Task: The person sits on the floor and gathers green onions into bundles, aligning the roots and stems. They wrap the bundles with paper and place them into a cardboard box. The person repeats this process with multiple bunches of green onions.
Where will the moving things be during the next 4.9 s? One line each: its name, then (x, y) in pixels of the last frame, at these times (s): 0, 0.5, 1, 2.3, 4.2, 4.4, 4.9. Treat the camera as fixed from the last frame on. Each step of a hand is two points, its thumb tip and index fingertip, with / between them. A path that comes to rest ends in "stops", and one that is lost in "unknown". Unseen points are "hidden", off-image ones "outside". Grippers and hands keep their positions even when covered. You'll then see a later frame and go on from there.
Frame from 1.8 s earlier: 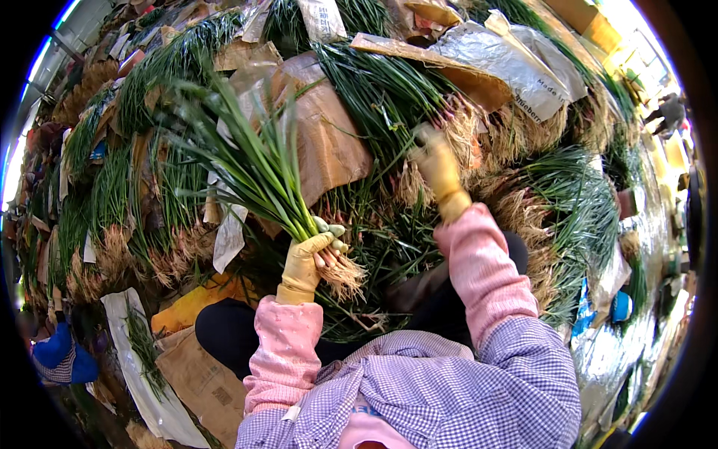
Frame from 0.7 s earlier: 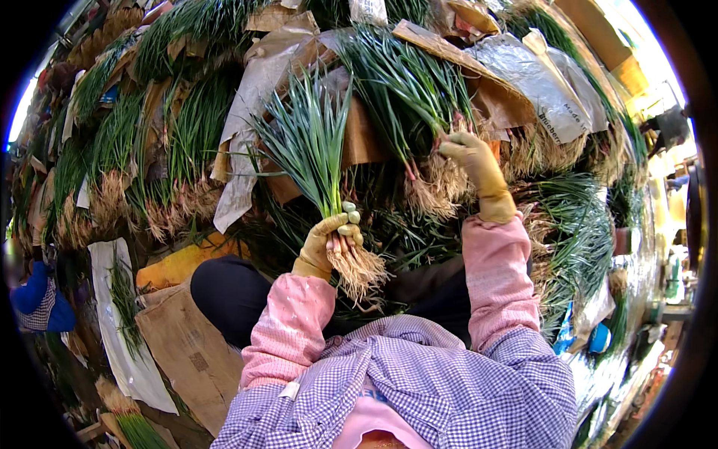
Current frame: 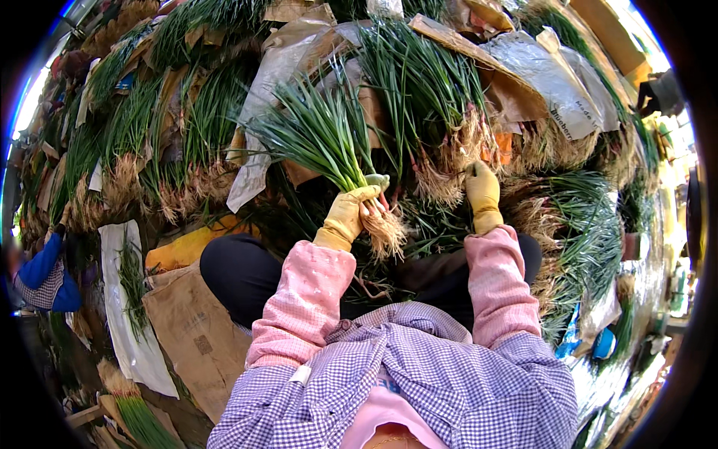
bunch of green onions: (342, 168) (339, 188) (315, 191) (331, 198) (322, 185) (331, 186) (335, 195)
left hand: (378, 193)/(384, 183) (367, 220)/(369, 218) (345, 211)/(345, 194) (347, 227)/(364, 217) (352, 208)/(355, 198) (364, 208)/(367, 204) (360, 221)/(361, 212)
right hand: (457, 169)/(460, 170) (369, 198)/(364, 204) (396, 252)/(396, 257) (364, 193)/(350, 199) (400, 178)/(403, 172) (398, 224)/(395, 219) (374, 221)/(380, 220)

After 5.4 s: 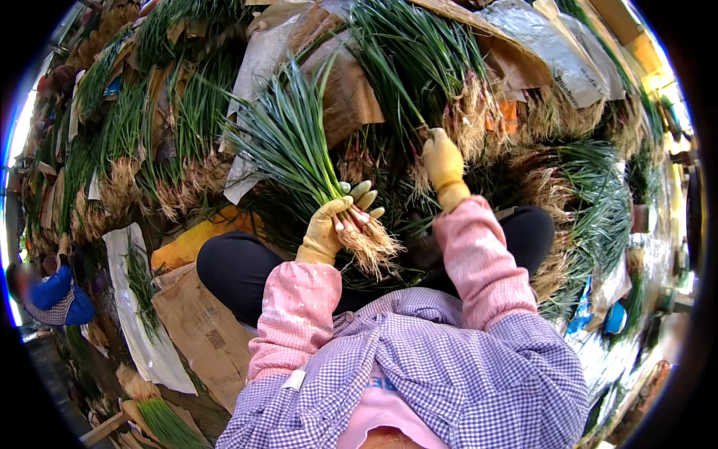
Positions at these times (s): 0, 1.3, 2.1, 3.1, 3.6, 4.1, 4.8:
bunch of green onions: (317, 177) (354, 160) (343, 171) (328, 175) (327, 180) (346, 187) (295, 167)
thin green onion: (409, 107) (595, 211) hidden hidden hidden hidden hidden
left hand: (349, 200)/(350, 182) (380, 191)/(384, 177) (369, 205)/(376, 202) (360, 201)/(361, 190) (348, 209)/(354, 192) (372, 218)/(380, 214) (310, 185)/(322, 161)
right hand: (426, 141)/(430, 137) (575, 214)/(587, 207) (366, 173)/(368, 182) (393, 197)/(395, 203) (402, 201)/(409, 206) (375, 194)/(377, 197) (409, 193)/(411, 190)

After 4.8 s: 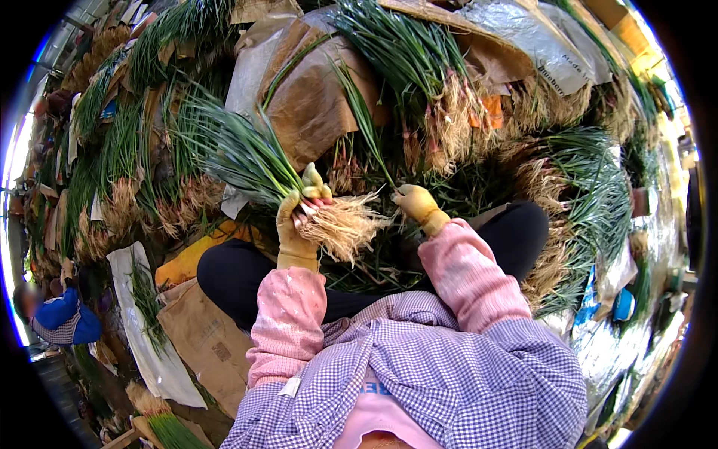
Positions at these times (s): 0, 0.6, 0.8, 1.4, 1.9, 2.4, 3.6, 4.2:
bunch of green onions: (280, 180) (341, 151) (334, 150) (327, 159) (320, 163) (325, 160) (291, 178) (271, 190)
single green onion: hidden hidden hidden hidden (414, 74) (402, 109) (402, 109) (292, 146)
left hand: (296, 196)/(306, 172) (368, 173)/(373, 164) (355, 177)/(366, 168) (346, 182)/(357, 168) (336, 191)/(350, 173) (358, 183)/(363, 170) (306, 206)/(315, 189) (282, 212)/(292, 193)
right hand: (399, 197)/(402, 193) (530, 159)/(531, 149) (441, 114)/(451, 109) (450, 123)/(450, 127) (436, 115)/(438, 117) (432, 177)/(432, 176) (412, 201)/(410, 198) (449, 130)/(442, 132)

